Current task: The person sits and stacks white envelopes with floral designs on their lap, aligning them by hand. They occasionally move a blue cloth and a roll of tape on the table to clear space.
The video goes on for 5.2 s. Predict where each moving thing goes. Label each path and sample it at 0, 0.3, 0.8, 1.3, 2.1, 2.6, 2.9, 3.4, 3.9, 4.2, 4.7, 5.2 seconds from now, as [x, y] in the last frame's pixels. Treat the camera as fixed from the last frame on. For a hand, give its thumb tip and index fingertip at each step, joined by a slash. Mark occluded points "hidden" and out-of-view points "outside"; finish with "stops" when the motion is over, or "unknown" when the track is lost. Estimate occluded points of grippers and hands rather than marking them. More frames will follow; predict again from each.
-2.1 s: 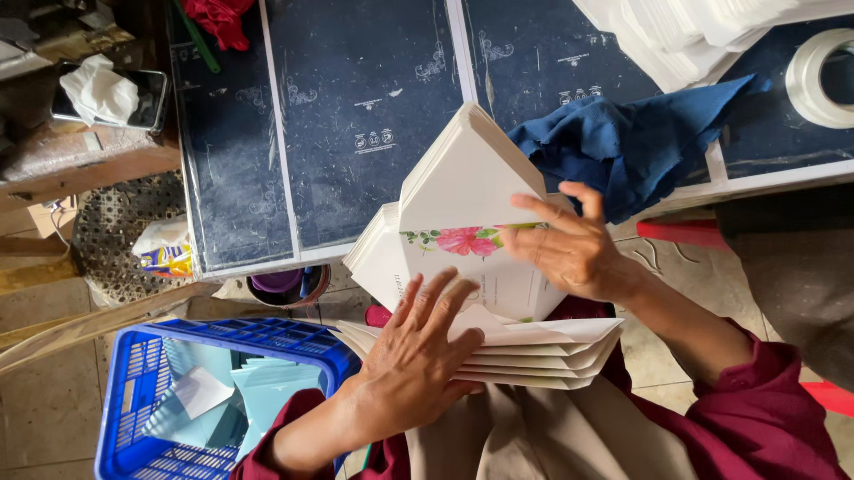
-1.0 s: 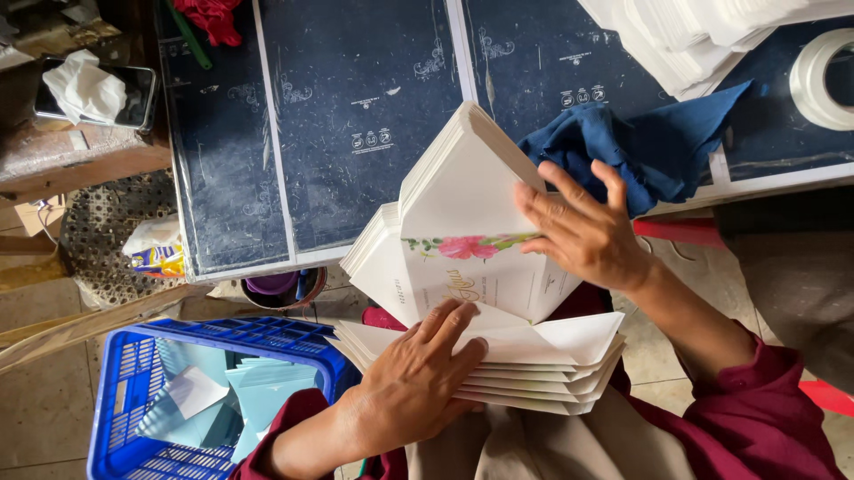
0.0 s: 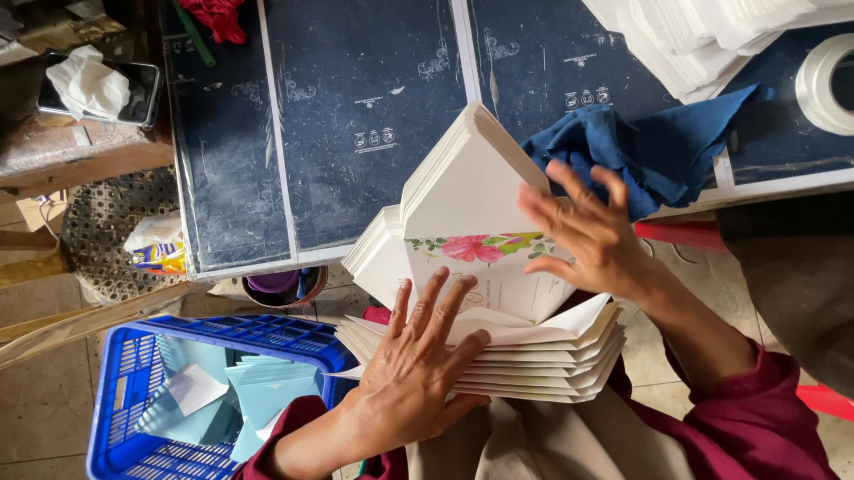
stack of white floral envelopes: [480, 273] [480, 275] [482, 274] [480, 277] [483, 276] [483, 277] [482, 278] [483, 277] [480, 285] [480, 284] [479, 292] [478, 296]
left hand: [486, 399]/[484, 340] [477, 413]/[500, 327] [485, 446]/[488, 347] [487, 448]/[488, 355] [494, 437]/[501, 316] [492, 436]/[490, 326] [492, 433]/[492, 309] [493, 436]/[497, 322] [492, 455]/[496, 329] [505, 440]/[496, 338] [505, 449]/[496, 324] [506, 455]/[499, 331]
right hand: [518, 264]/[523, 201] [558, 300]/[523, 252] [569, 212]/[589, 159] [515, 243]/[518, 195] [513, 245]/[514, 201] [524, 237]/[515, 243] [509, 252]/[501, 203] [508, 243]/[500, 223] [629, 164]/[622, 162] [510, 244]/[508, 193] [521, 238]/[514, 236] [538, 299]/[513, 267]

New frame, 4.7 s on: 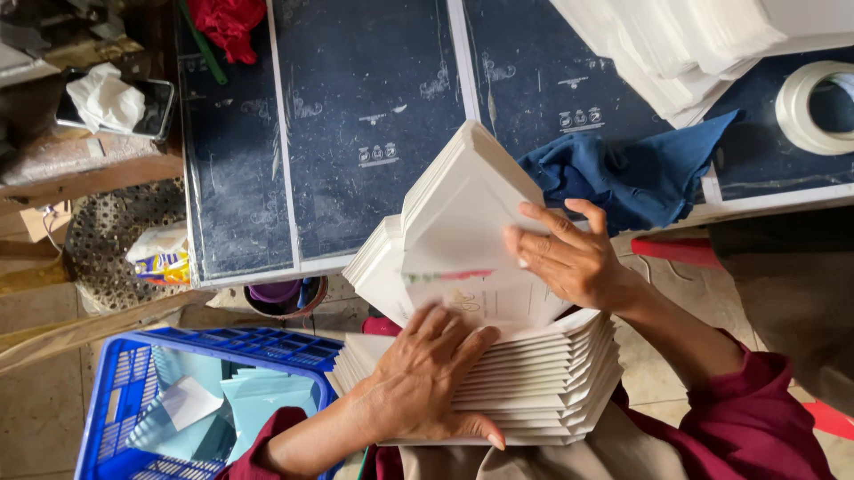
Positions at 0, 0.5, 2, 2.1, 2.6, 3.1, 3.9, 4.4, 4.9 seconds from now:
left hand: [502, 451]/[494, 330] [503, 457]/[497, 336] [512, 464]/[495, 340] [510, 462]/[509, 330] [514, 458]/[504, 323] [514, 403]/[507, 296] [508, 439]/[503, 349] [516, 451]/[509, 346] [499, 434]/[493, 313]
right hand: [518, 247]/[512, 246] [535, 306]/[510, 276] [527, 285]/[513, 259] [523, 250]/[508, 209] [518, 248]/[509, 220] [546, 344]/[521, 311] [535, 252]/[515, 247] [559, 290]/[534, 265] [513, 239]/[502, 196]

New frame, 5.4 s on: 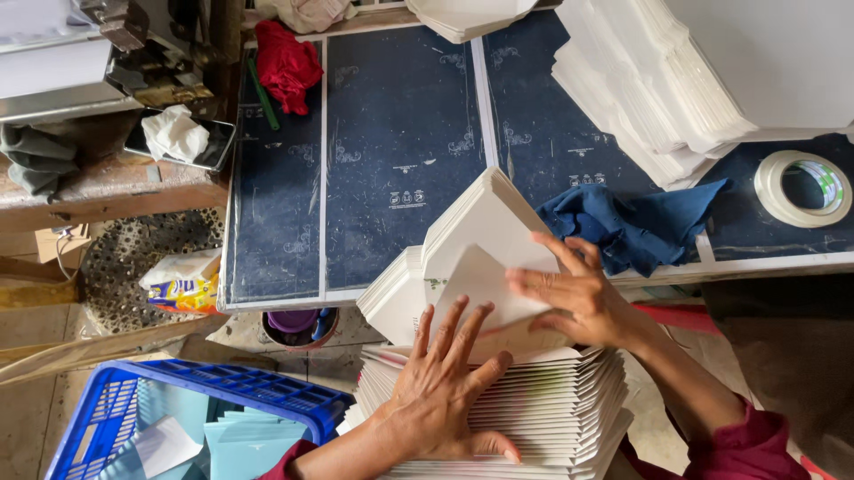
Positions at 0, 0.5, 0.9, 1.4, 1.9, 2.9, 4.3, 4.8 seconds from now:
left hand: [519, 462]/[510, 358] [524, 460]/[507, 361] [526, 454]/[511, 349] [524, 460]/[504, 342] [524, 456]/[506, 347] [532, 452]/[523, 370] [536, 455]/[530, 341] [540, 457]/[516, 350]
right hand: [527, 329]/[514, 282] [558, 322]/[528, 300] [562, 309]/[529, 280] [524, 282]/[519, 247] [516, 286]/[515, 259] [521, 287]/[521, 254] [525, 298]/[519, 239] [526, 267]/[514, 251]

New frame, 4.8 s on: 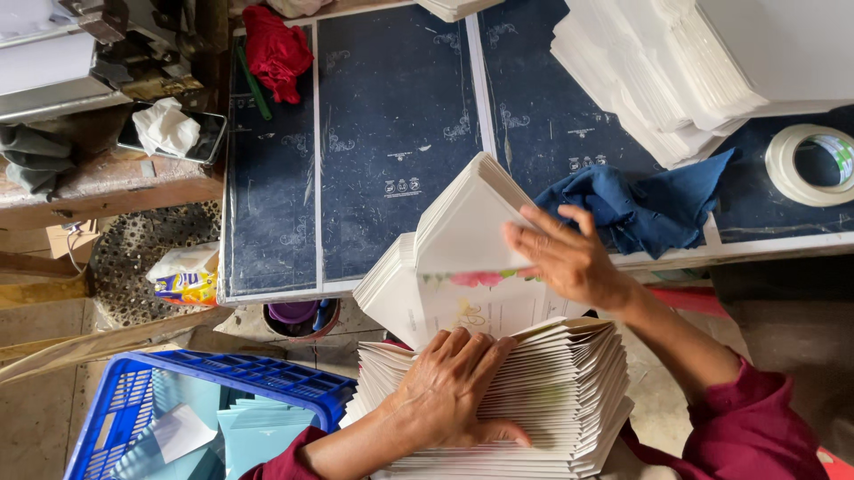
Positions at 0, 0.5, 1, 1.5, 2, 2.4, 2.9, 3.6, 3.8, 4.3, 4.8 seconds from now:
stack of white floral envelopes: [488, 336] [489, 332] [495, 333] [497, 330] [492, 336] [489, 335] [489, 335] [485, 337] [484, 337] [485, 337] [481, 314]
left hand: [533, 447]/[510, 340] [529, 435]/[514, 327] [535, 435]/[522, 342] [525, 386]/[501, 327] [531, 429]/[513, 343] [532, 426]/[523, 338] [534, 432]/[506, 333] [530, 435]/[510, 319] [524, 435]/[502, 328] [527, 431]/[507, 323] [369, 91]/[330, 48]
right hand: [524, 253]/[510, 238] [527, 287]/[505, 267] [558, 263]/[550, 227] [542, 272]/[538, 215] [541, 283]/[528, 220] [536, 280]/[521, 231] [523, 267]/[516, 233] [526, 277]/[514, 240] [518, 282]/[505, 265] [530, 274]/[517, 241] [514, 263]/[506, 258]

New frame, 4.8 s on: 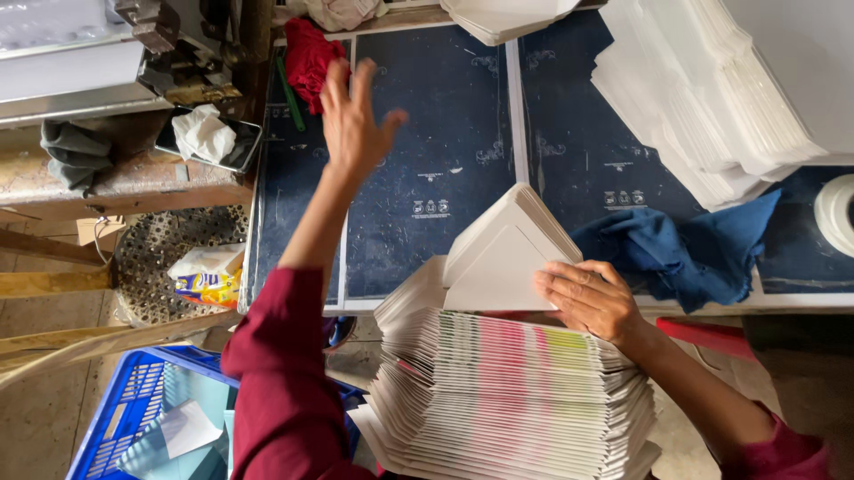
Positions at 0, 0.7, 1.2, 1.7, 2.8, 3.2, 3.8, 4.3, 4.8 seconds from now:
stack of white floral envelopes: [507, 349] [502, 316] [495, 321] [517, 357] [505, 369] stops
red cloth: [312, 60] [199, 119] [100, 123] [133, 168] stops
left hand: [407, 112]/[372, 68] [212, 179]/[199, 125] [166, 124]/[89, 100] [562, 371]/[569, 292] [538, 420]/[517, 370] [538, 425]/[516, 359] [535, 423]/[516, 336] [534, 435]/[518, 367] [531, 433]/[520, 356]
right hand: [544, 300]/[537, 293] [537, 294]/[533, 275] [531, 294]/[528, 273] [590, 346]/[559, 321] [543, 287]/[540, 275] [549, 297]/[542, 297] [554, 287]/[556, 259] [549, 309]/[542, 255] [545, 300]/[538, 287]

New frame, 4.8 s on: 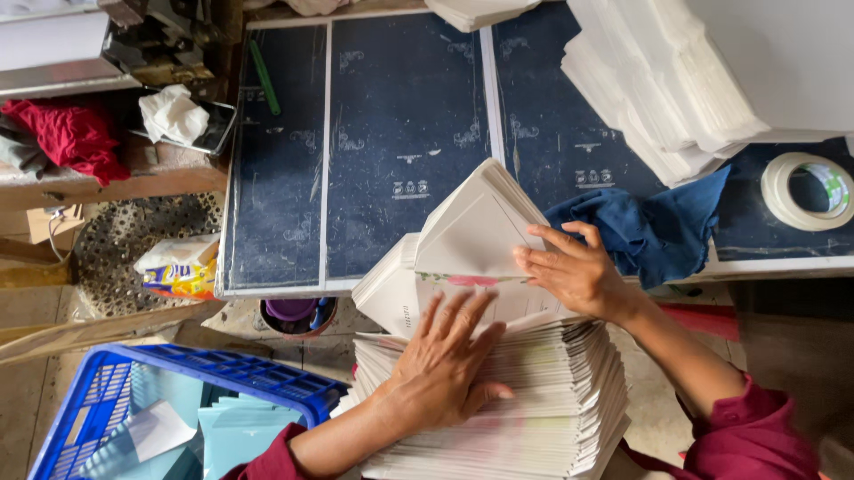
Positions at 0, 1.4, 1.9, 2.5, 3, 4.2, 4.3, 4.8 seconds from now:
stack of white floral envelopes: [487, 336] [499, 328] [508, 323] [492, 326] stops
left hand: [514, 394]/[503, 325] [531, 404]/[519, 326] [536, 407]/[554, 339] [530, 404]/[535, 315] [527, 400]/[521, 304] [524, 397]/[519, 308] [522, 400]/[522, 306] [525, 401]/[529, 322]
right hand: [524, 274]/[517, 261] [522, 301]/[520, 213] [559, 288]/[537, 243] [522, 293]/[512, 227] [520, 280]/[513, 227] [535, 273]/[522, 255] [532, 278]/[522, 249] [577, 287]/[547, 273]

